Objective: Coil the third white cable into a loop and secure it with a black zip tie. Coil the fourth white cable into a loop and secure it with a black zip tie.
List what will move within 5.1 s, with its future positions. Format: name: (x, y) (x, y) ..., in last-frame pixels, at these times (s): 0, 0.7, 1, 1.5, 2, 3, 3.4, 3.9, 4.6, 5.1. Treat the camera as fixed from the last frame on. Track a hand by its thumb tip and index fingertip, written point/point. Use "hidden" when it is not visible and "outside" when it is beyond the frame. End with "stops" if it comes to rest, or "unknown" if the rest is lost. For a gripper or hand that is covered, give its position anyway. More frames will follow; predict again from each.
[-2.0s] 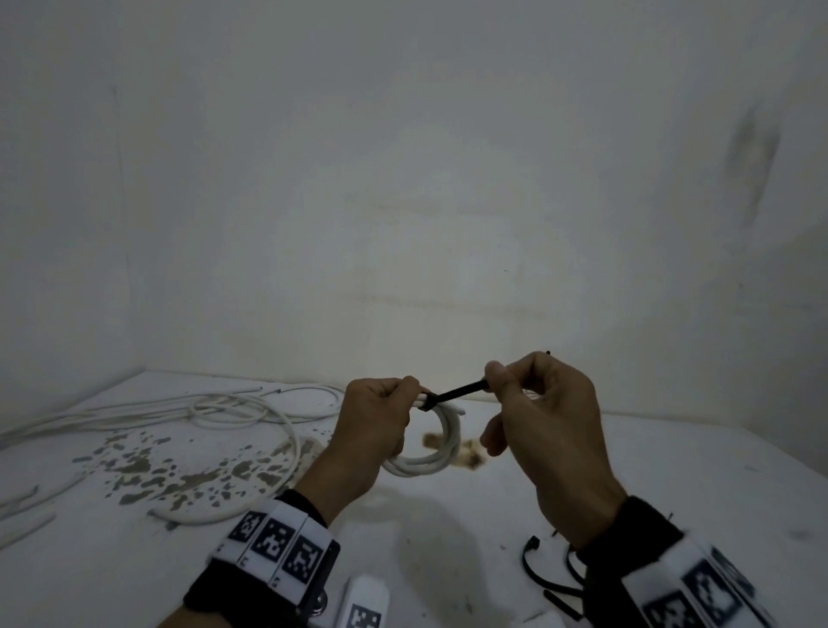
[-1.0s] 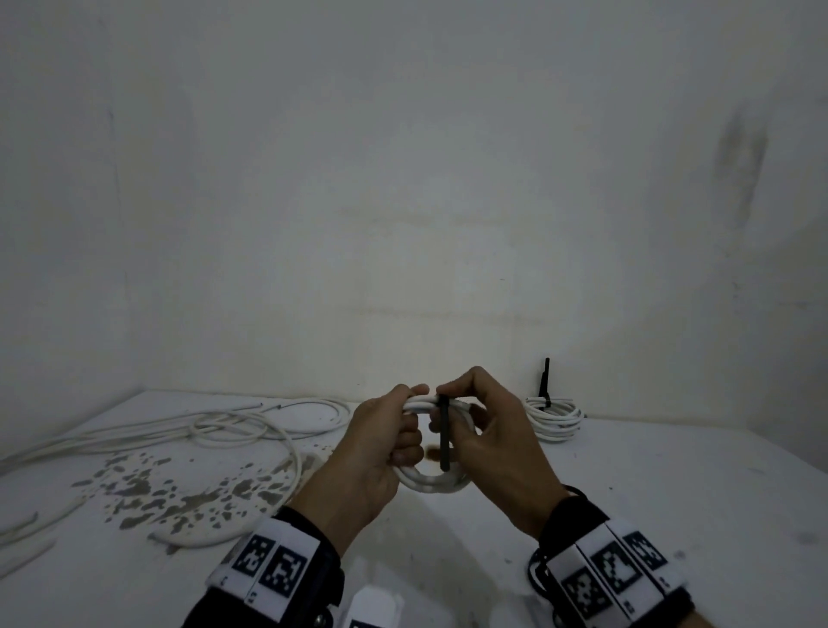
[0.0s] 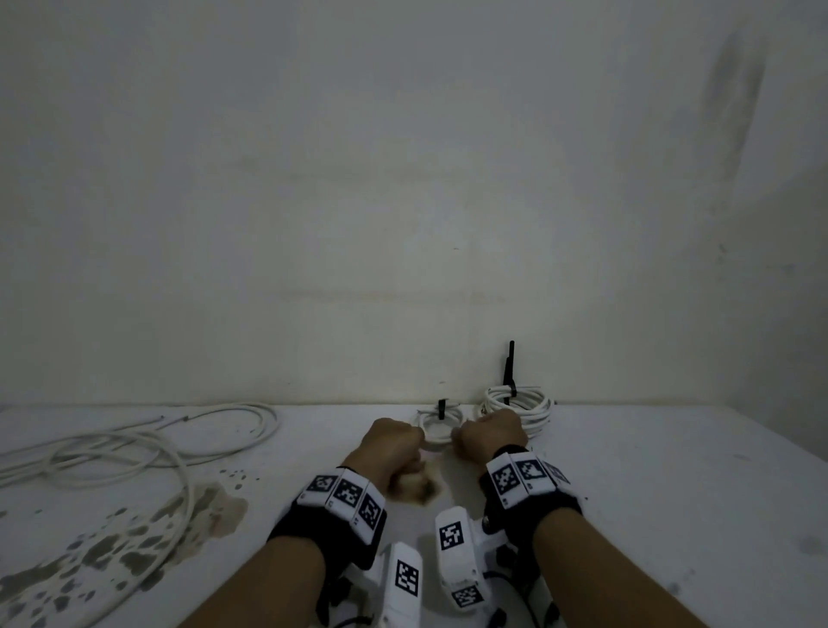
white cable: (181, 499) (181, 499) (181, 499) (193, 557) (154, 460) (168, 325) (131, 335) (125, 280) (231, 387) (278, 390)
left hand: (420, 441)/(422, 444) (403, 431)/(410, 426) (250, 457)/(269, 462) outside outside outside (46, 356)/(49, 385) outside (144, 373)/(121, 447) (191, 351)/(156, 417)
right hand: (449, 433)/(461, 434) (436, 413)/(438, 422) (258, 465)/(262, 456) (122, 502)/(148, 490) (133, 502)/(127, 515) (150, 412)/(194, 293) (89, 291)/(129, 307) (171, 357)/(193, 384) (170, 366)/(253, 386) (331, 350)/(298, 363)

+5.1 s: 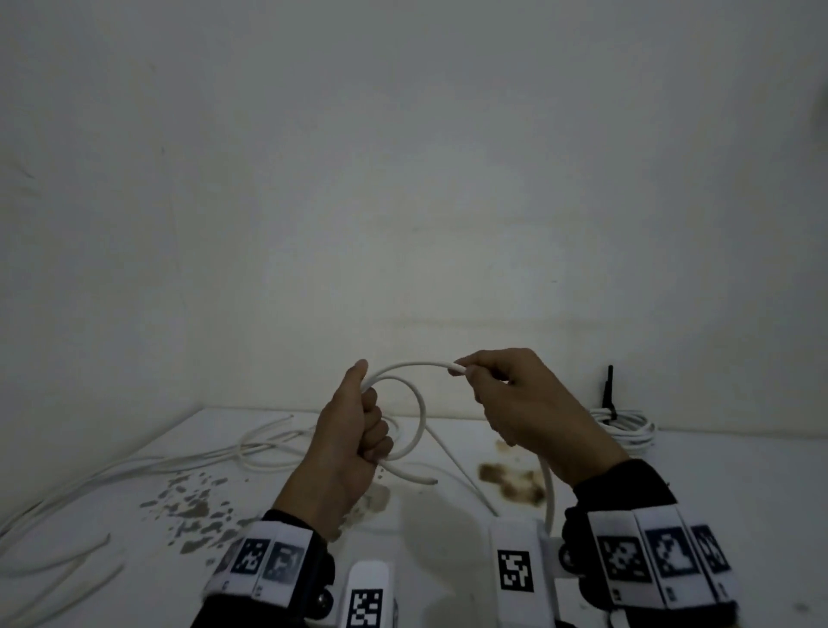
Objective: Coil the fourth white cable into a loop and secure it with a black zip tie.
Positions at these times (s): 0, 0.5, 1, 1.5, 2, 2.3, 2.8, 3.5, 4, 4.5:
white cable: (405, 401) (413, 397) (417, 401) (455, 407) (439, 418) (432, 419) (428, 402) (310, 398) (328, 380) (379, 412)
left hand: (370, 365)/(356, 409) (378, 353)/(363, 398) (388, 370)/(373, 402) (429, 360)/(412, 411) (412, 377)/(396, 410) (404, 378)/(383, 410) (398, 369)/(375, 398) (278, 376)/(267, 398) (285, 369)/(275, 377) (351, 376)/(353, 388)
right hand: (475, 366)/(451, 374) (471, 359)/(475, 381) (433, 405)/(450, 405) (485, 389)/(483, 377) (442, 392)/(463, 415) (471, 396)/(451, 404) (477, 379)/(478, 358) (454, 395)/(464, 407) (432, 443)/(429, 433) (381, 391)/(371, 427)

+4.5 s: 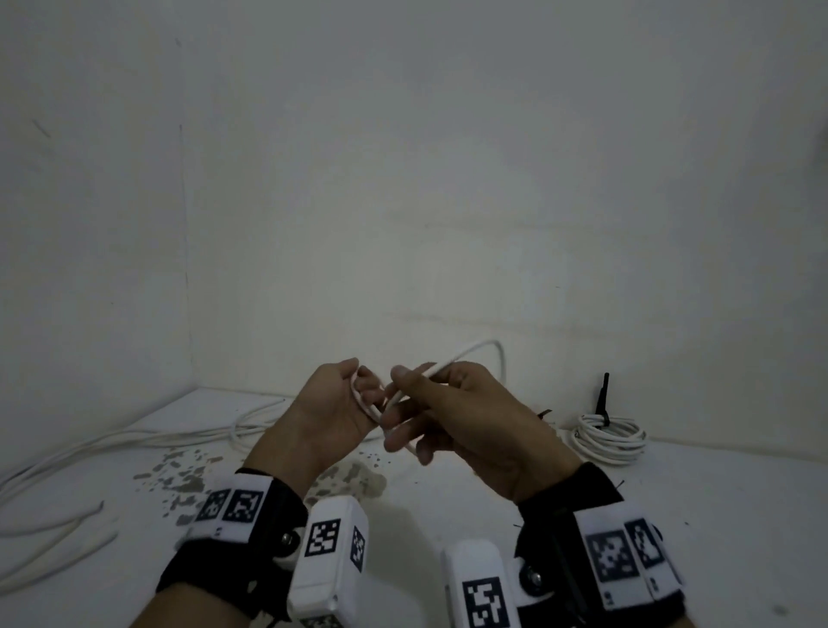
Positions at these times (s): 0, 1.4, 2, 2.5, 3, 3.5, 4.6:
white cable: (388, 395) (428, 406) (417, 394) (428, 406) (392, 390) (327, 392) (433, 459)
left hand: (359, 361)/(363, 371) (394, 342)/(385, 380) (371, 370)/(381, 393) (395, 365)/(421, 401) (351, 345)/(357, 377) (282, 373)/(279, 391) (431, 394)/(436, 421)
right hand: (396, 372)/(384, 407) (485, 408)/(514, 432) (453, 376)/(429, 396) (409, 392)/(408, 409) (455, 442)/(445, 416) (483, 414)/(458, 394) (424, 369)/(425, 385)

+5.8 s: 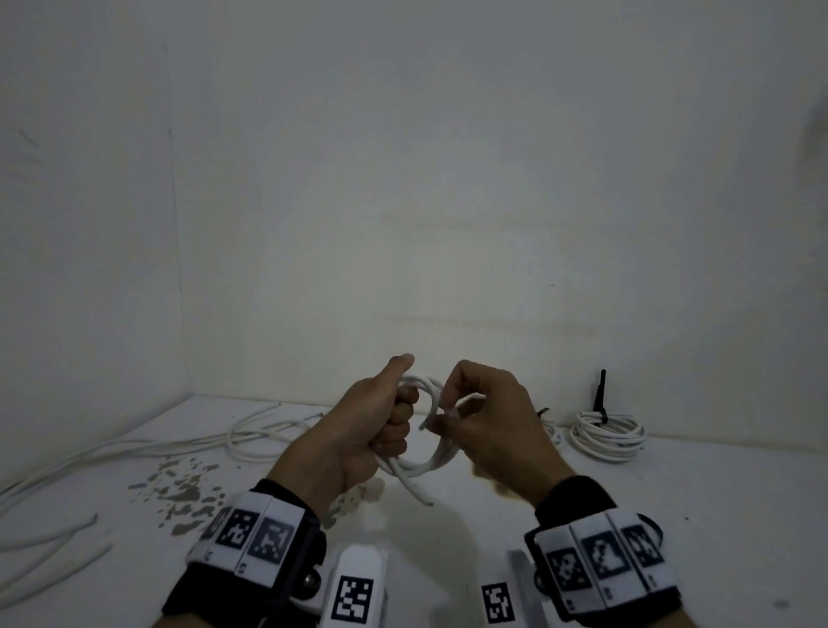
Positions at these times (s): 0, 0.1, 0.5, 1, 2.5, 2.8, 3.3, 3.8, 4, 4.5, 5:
white cable: (420, 434) (424, 434) (431, 437) (429, 421) (466, 416) (441, 409) (449, 463) (511, 506) (553, 516) (617, 509) (610, 499)
black zip tie: hidden hidden hidden hidden hidden hidden hidden (661, 570) (661, 570) (657, 562) (683, 490)
left hand: (414, 357)/(398, 396) (430, 359)/(408, 399) (449, 365)/(421, 410) (432, 342)/(421, 402) (445, 363)/(438, 393) (419, 355)/(414, 382) (451, 393)/(439, 439) (491, 440)/(483, 476) (529, 449)/(529, 490) (595, 443)/(601, 483) (588, 439)/(600, 480)
right hand: (428, 426)/(449, 410) (442, 416)/(455, 400) (449, 440)/(415, 404) (451, 411)/(433, 403) (482, 341)/(476, 378) (459, 355)/(450, 385) (449, 394)/(448, 434) (547, 440)/(530, 481) (664, 520)/(675, 554) (653, 541)/(671, 532) (691, 449)/(696, 451)

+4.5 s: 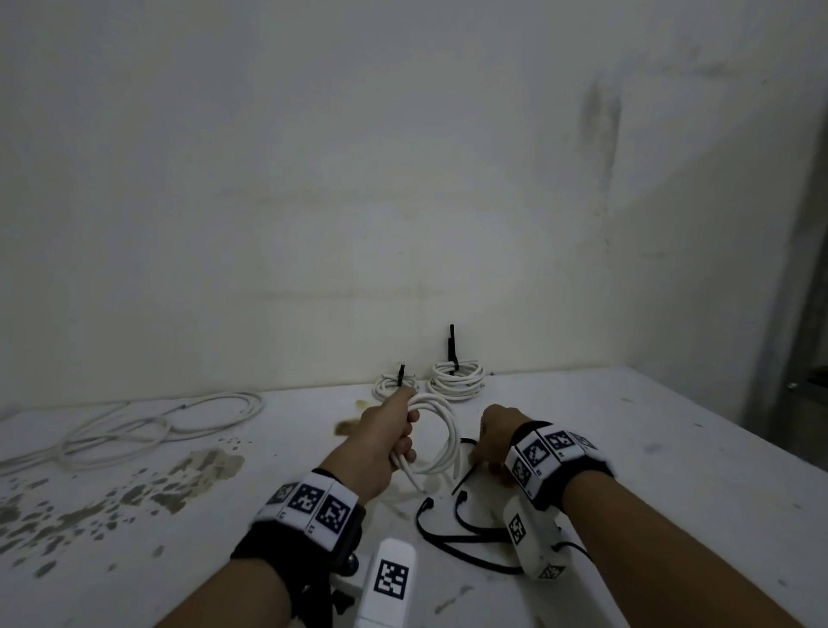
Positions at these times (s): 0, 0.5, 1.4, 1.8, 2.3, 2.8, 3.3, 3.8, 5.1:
white cable: (430, 436) (426, 430) (328, 407) (307, 406) (294, 408) (291, 418) (283, 424) (275, 411) (281, 417)
black zip tie: (467, 471) (462, 412) (325, 378) (287, 356) (304, 357) (302, 361) (300, 374) (293, 368) (286, 373)
left hand: (415, 387)/(416, 419) (412, 384)/(418, 417) (322, 370)/(315, 397) (299, 353)/(313, 361) (300, 358)/(311, 361) (297, 371)/(310, 362) (292, 378)/(307, 374) (286, 366)/(300, 364) (298, 339)/(306, 373)
right hand: (472, 456)/(487, 446) (482, 379)/(484, 380) (333, 403)/(341, 399) (298, 393)/(303, 385) (315, 347)/(321, 349) (313, 360)/(317, 339) (312, 371)/(310, 354) (314, 364)/(311, 345) (300, 340)/(313, 351)

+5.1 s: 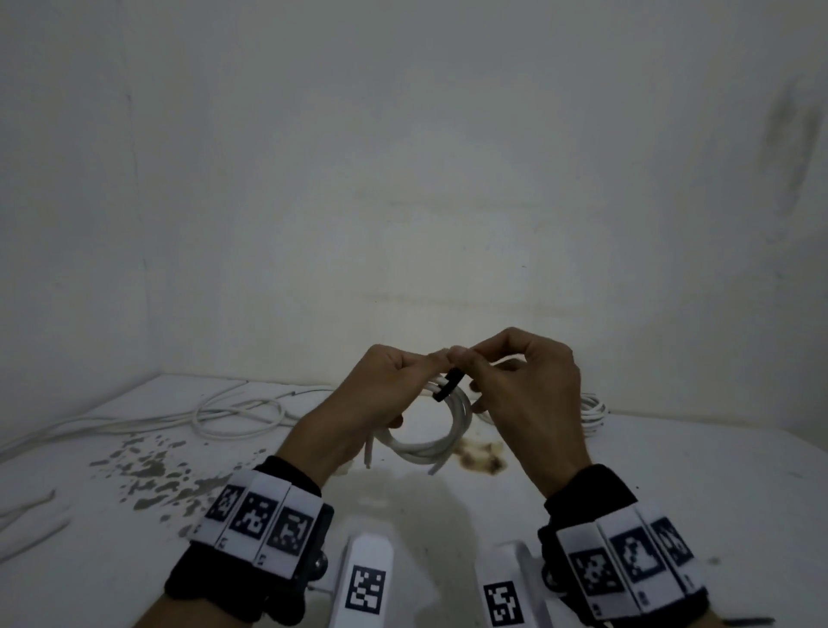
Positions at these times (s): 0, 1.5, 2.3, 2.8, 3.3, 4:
white cable: (423, 427) (431, 425) (484, 447) (505, 408) stops
black zip tie: (449, 383) (453, 371) (490, 414) (511, 386) (510, 383) (516, 387)
left hand: (448, 347)/(453, 384) (416, 357)/(410, 393) (468, 411)/(477, 423) unknown
right hand: (453, 348)/(466, 362) (454, 325)/(472, 346) (500, 450)/(519, 449) (521, 415)/(529, 415) (522, 405)/(525, 414) (542, 398)/(551, 401)

